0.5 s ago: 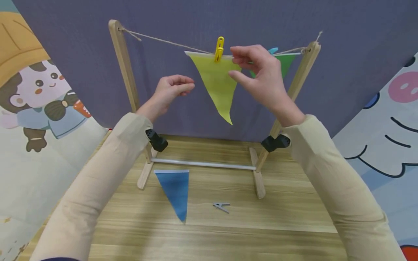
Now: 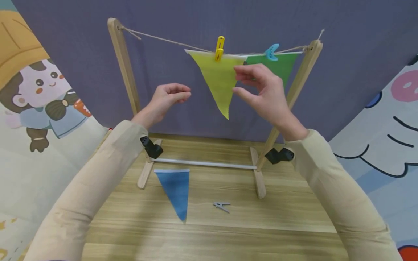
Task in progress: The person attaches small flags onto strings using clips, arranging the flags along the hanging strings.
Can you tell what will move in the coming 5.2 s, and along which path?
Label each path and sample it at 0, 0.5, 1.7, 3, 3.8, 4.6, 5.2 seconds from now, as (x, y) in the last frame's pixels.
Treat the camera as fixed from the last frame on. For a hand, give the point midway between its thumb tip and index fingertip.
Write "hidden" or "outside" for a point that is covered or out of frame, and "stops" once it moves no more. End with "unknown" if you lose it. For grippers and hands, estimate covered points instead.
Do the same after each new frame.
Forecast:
left hand: (191, 92) (191, 100) (183, 118) (181, 133) (176, 145) (172, 157) (169, 165)
right hand: (237, 78) (239, 94) (238, 120) (236, 140) (232, 156) (231, 169) (230, 186)

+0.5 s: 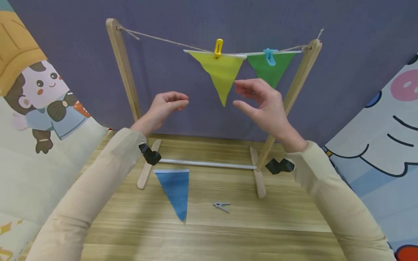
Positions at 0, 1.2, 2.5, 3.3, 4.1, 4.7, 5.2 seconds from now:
left hand: (189, 100) (182, 118) (180, 133) (176, 145) (171, 157) (169, 166) (165, 168)
right hand: (238, 93) (237, 120) (235, 140) (231, 156) (231, 169) (229, 186) (229, 197)

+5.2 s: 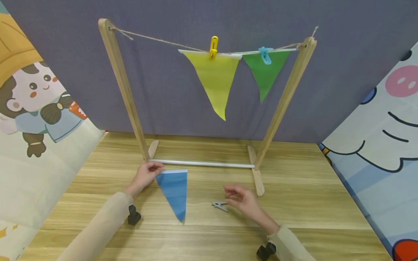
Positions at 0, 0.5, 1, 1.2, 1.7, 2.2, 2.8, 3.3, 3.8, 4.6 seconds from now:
blue triangular flag: (174, 188) (174, 188) (177, 189) (178, 188) (177, 190) (179, 187) (176, 180) (177, 175) (177, 171) (171, 160)
gray clothespin: (219, 206) (219, 206) (219, 206) (219, 206) (220, 205) (220, 203) (220, 191) (220, 184) (217, 178) (206, 167)
left hand: (162, 169) (158, 171) (159, 174) (159, 175) (158, 176) (162, 175) (164, 163) (164, 160) (163, 156) (156, 146)
right hand: (227, 197) (227, 201) (226, 206) (226, 207) (227, 209) (227, 207) (227, 196) (226, 189) (224, 182) (213, 170)

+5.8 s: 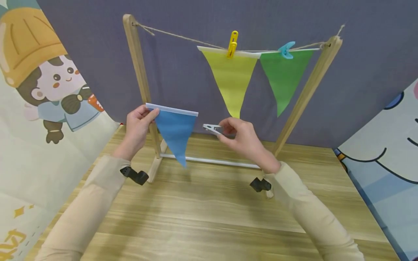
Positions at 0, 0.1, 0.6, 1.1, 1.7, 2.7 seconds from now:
blue triangular flag: (176, 129) (176, 128) (178, 115) (185, 99) (190, 84) (185, 72)
gray clothespin: (213, 129) (212, 127) (214, 113) (217, 93) (217, 78) (205, 33)
left hand: (157, 109) (157, 108) (158, 96) (163, 79) (168, 58) (162, 36)
right hand: (221, 132) (220, 129) (223, 115) (228, 95) (230, 77) (209, 19)

